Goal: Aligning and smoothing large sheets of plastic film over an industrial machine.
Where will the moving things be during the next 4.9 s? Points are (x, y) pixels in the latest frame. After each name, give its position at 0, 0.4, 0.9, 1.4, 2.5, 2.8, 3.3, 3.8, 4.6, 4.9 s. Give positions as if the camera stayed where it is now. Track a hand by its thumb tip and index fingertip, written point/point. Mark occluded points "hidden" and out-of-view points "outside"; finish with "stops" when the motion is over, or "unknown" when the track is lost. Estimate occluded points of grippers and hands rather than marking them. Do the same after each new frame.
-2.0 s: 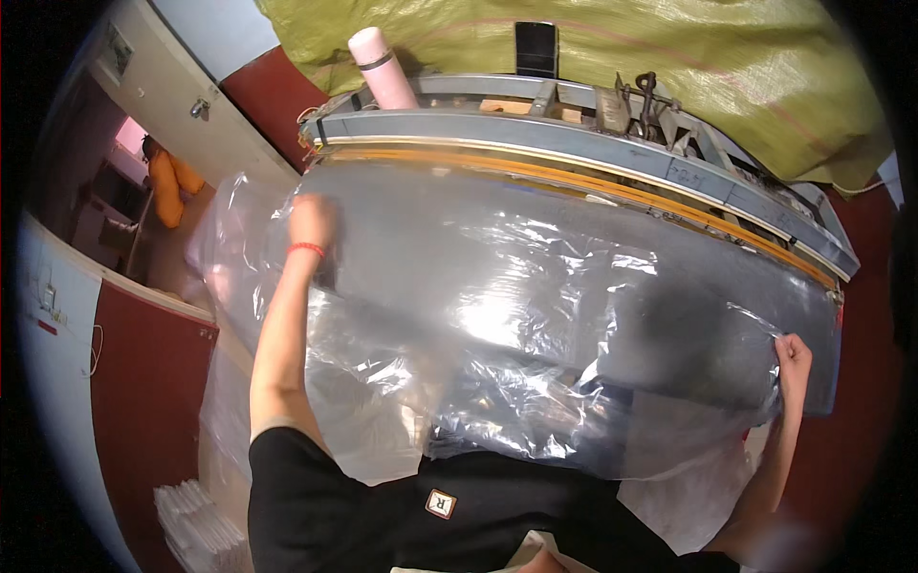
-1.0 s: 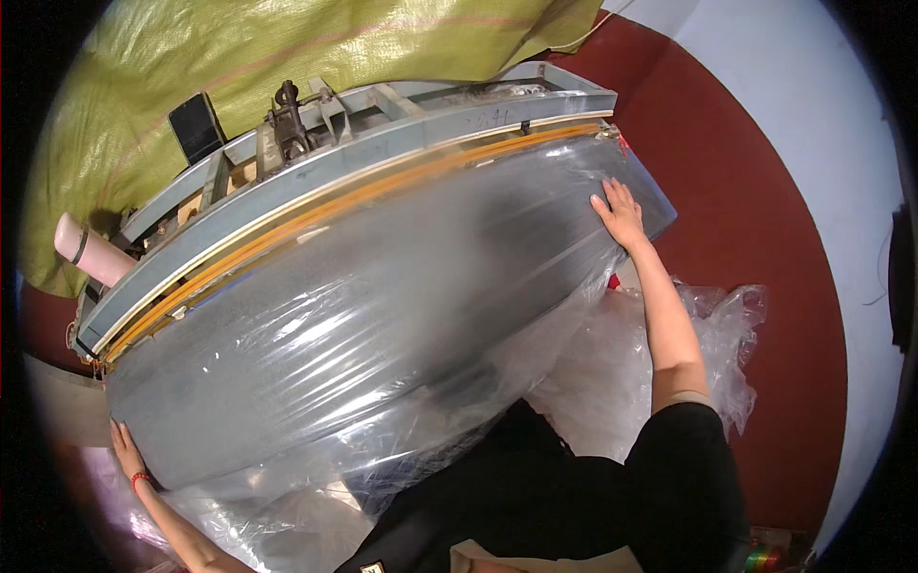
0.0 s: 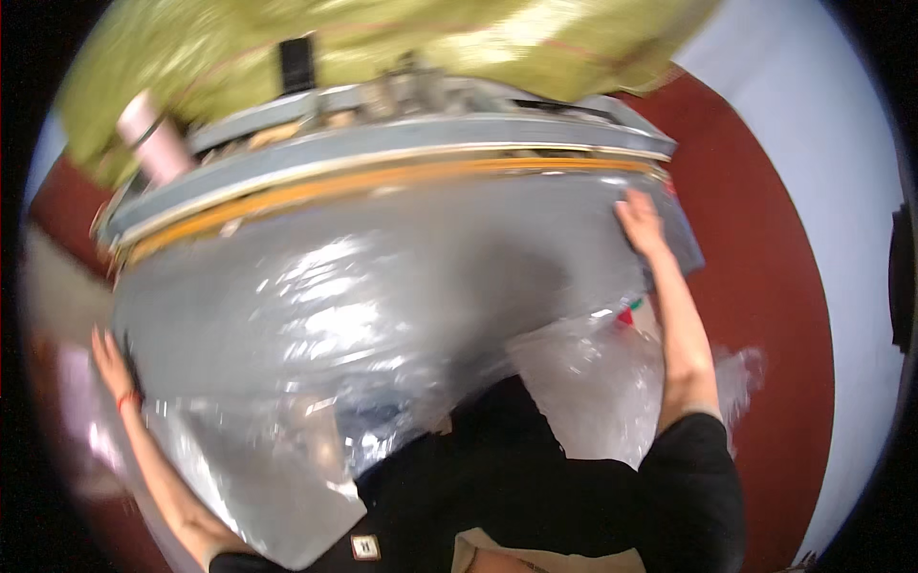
large clear plastic film sheet: (387, 315) (292, 442) (274, 484) (261, 484) (370, 394) (509, 338) (491, 318) (488, 316) (457, 320) (394, 363)
left hand: (106, 336)/(95, 327) (240, 543)/(218, 547) outside (181, 526)/(160, 501) (66, 248)/(69, 246) (221, 257)/(219, 265) (245, 300)/(240, 305) (236, 298)/(233, 304) (244, 302)/(241, 307) (239, 373)/(246, 362)
right hand: (621, 208)/(631, 193) (614, 175)/(618, 158) (568, 160)/(573, 137) (366, 302)/(349, 285) (580, 318)/(580, 315) (720, 226)/(726, 216) (643, 256)/(649, 244) (632, 207)/(639, 216) (626, 200)/(631, 195) (664, 206)/(664, 204)

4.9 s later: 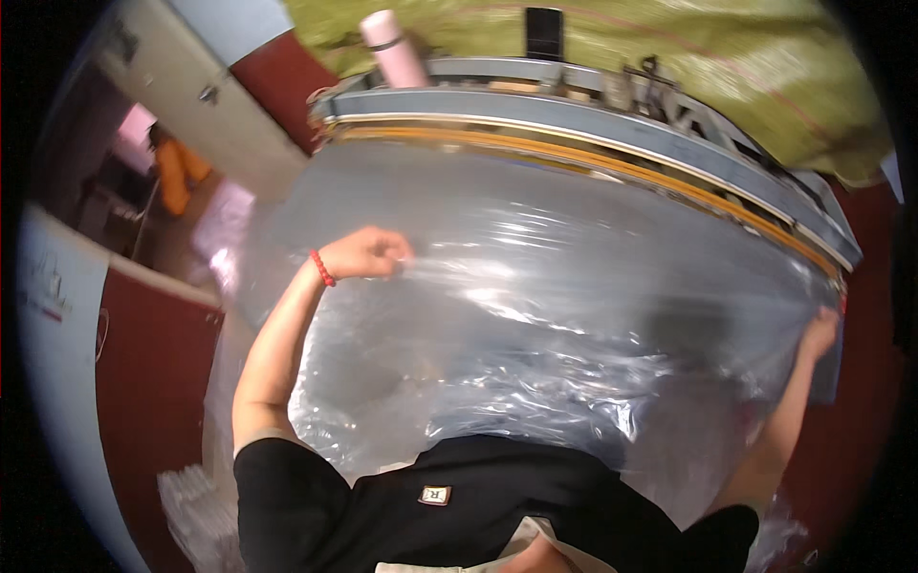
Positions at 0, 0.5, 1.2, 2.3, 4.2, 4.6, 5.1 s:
large clear plastic film sheet: (531, 329) (473, 301) (492, 321) (593, 284) (457, 315) (523, 319) (542, 340)
left hand: (394, 269)/(405, 264) (270, 200)/(260, 178) (372, 223)/(368, 201) (339, 139)/(342, 149) (395, 242)/(387, 223) (522, 220)/(521, 217) (334, 282)/(339, 283)
right hand: (824, 310)/(825, 308) (832, 328)/(835, 331) (845, 342)/(844, 344) (822, 264)/(821, 267) (575, 208)/(580, 215) (675, 230)/(671, 239) (841, 351)/(840, 357)

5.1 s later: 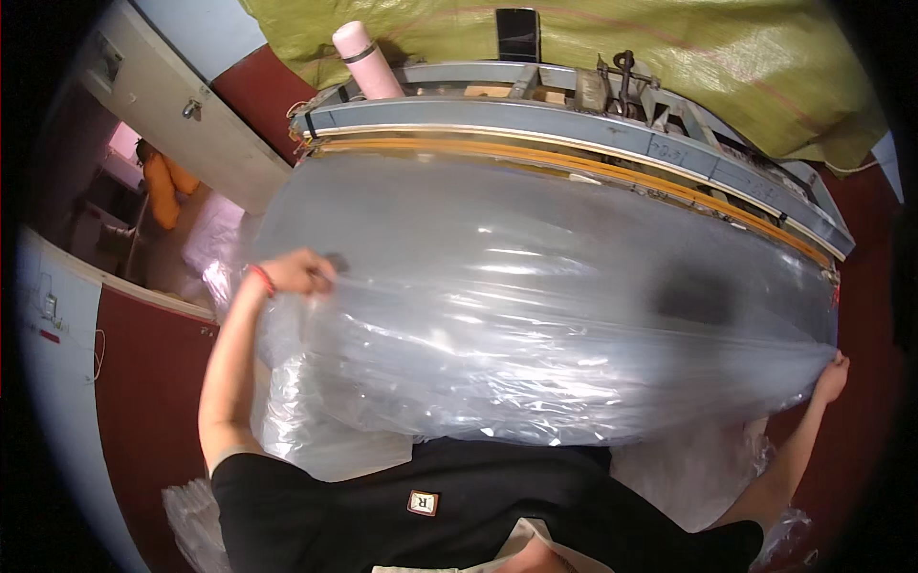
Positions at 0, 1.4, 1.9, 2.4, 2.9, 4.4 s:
large clear plastic film sheet: (531, 344) (568, 303) (579, 286) (556, 290) (464, 287) (549, 354)
left hand: (324, 288)/(329, 289) (353, 148)/(357, 152) (344, 145)/(343, 150) (345, 149)/(347, 149) (284, 187)/(275, 176) (529, 387)/(537, 361)
right hand: (840, 351)/(840, 356) (857, 323)/(856, 323) (822, 257)/(819, 263) (830, 258)/(831, 261) (490, 214)/(506, 203) (825, 318)/(827, 322)

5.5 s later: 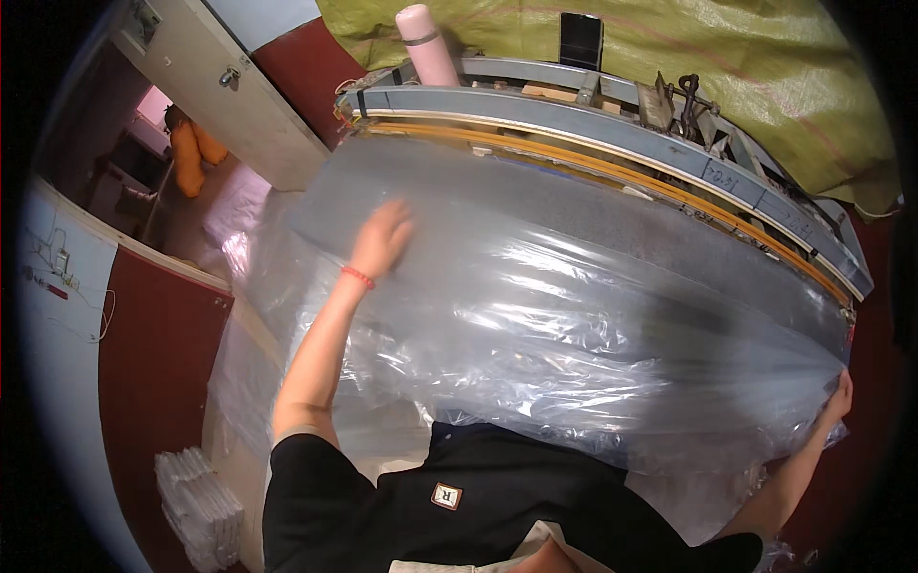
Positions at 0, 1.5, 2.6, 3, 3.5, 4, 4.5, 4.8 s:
large clear plastic film sheet: (538, 337) (629, 301) (562, 335) (536, 335) (553, 323) (544, 296) (560, 329) (563, 334)
left hand: (411, 227)/(408, 209) (372, 131)/(376, 137) (550, 217)/(546, 223) (552, 227)/(542, 219) (479, 371)/(497, 375) (307, 142)/(294, 128) (365, 210)/(359, 211) (493, 228)/(495, 205)
right hand: (845, 375)/(845, 371) (846, 306)/(850, 308) (714, 244)/(721, 213) (576, 232)/(568, 233) (799, 294)/(798, 287) (843, 383)/(839, 389) (843, 400)/(841, 406) (847, 407)/(843, 411)

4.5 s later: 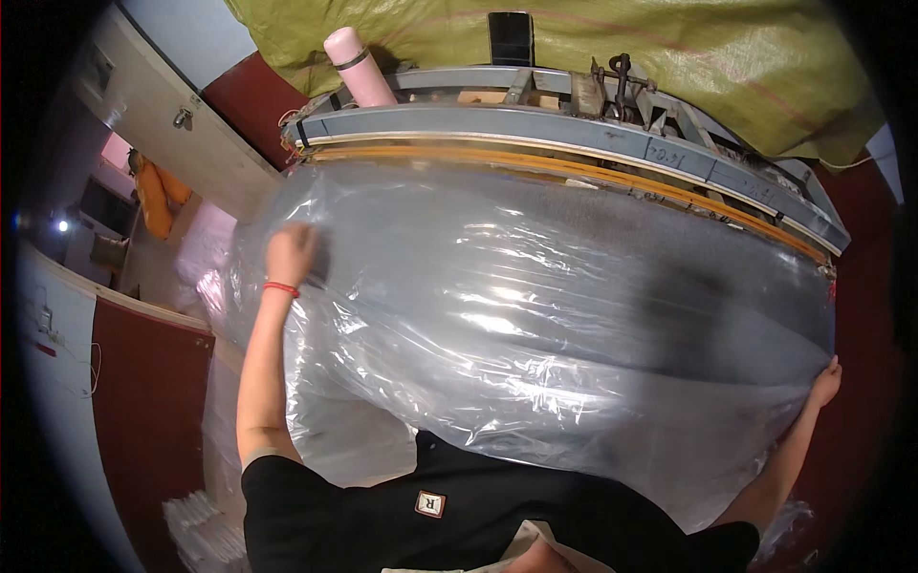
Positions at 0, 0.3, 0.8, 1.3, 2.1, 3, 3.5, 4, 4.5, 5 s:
large clear plastic film sheet: (524, 329) (530, 334) (538, 345) (579, 312) (577, 306) (548, 321) (561, 331) (563, 330) (575, 314) (582, 309)
left hand: (320, 235)/(315, 237) (441, 239)/(442, 215) (437, 207)/(432, 197) (361, 160)/(366, 169) (356, 153)/(358, 153) (350, 303)/(349, 279) (473, 291)/(471, 244) (442, 210)/(426, 207) (407, 167)/(408, 171) (388, 144)/(386, 151)
right hand: (836, 358)/(835, 364) (841, 365)/(838, 369) (862, 398)/(859, 391) (828, 275)/(825, 275) (826, 263)/(826, 265) (784, 310)/(786, 314) (803, 331)/(802, 339) (802, 332)/(803, 340) (808, 290)/(805, 295) (793, 239)/(795, 247)

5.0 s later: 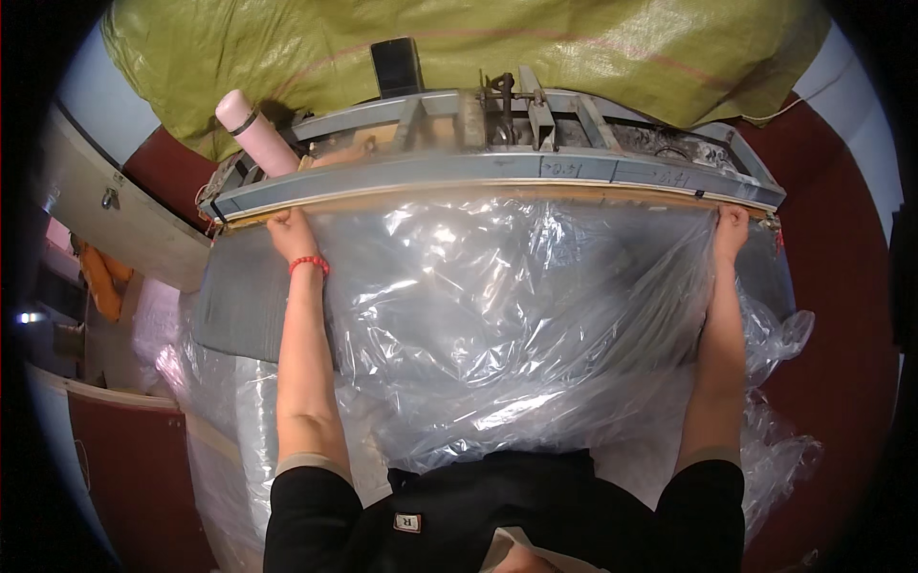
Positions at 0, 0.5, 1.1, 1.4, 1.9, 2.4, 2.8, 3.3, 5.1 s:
large clear plastic film sheet: (509, 329) (502, 337) (473, 394) (457, 406) (403, 368) (418, 334) (373, 352) (350, 379) (309, 379)
left hand: (292, 205)/(292, 212) (291, 239)/(302, 249) (443, 301)/(426, 302) (444, 338)/(438, 325) (170, 328)/(166, 330) (250, 269)/(232, 254) (179, 274)/(179, 262) (255, 403)/(255, 399) (239, 530)/(231, 526)
right hand: (722, 203)/(726, 210) (732, 250)/(735, 253) (706, 311)/(710, 303) (463, 264)/(461, 257) (745, 239)/(743, 236) (781, 277)/(786, 280) (786, 271)/(794, 273) (759, 219)/(764, 214) (473, 253)/(437, 246)

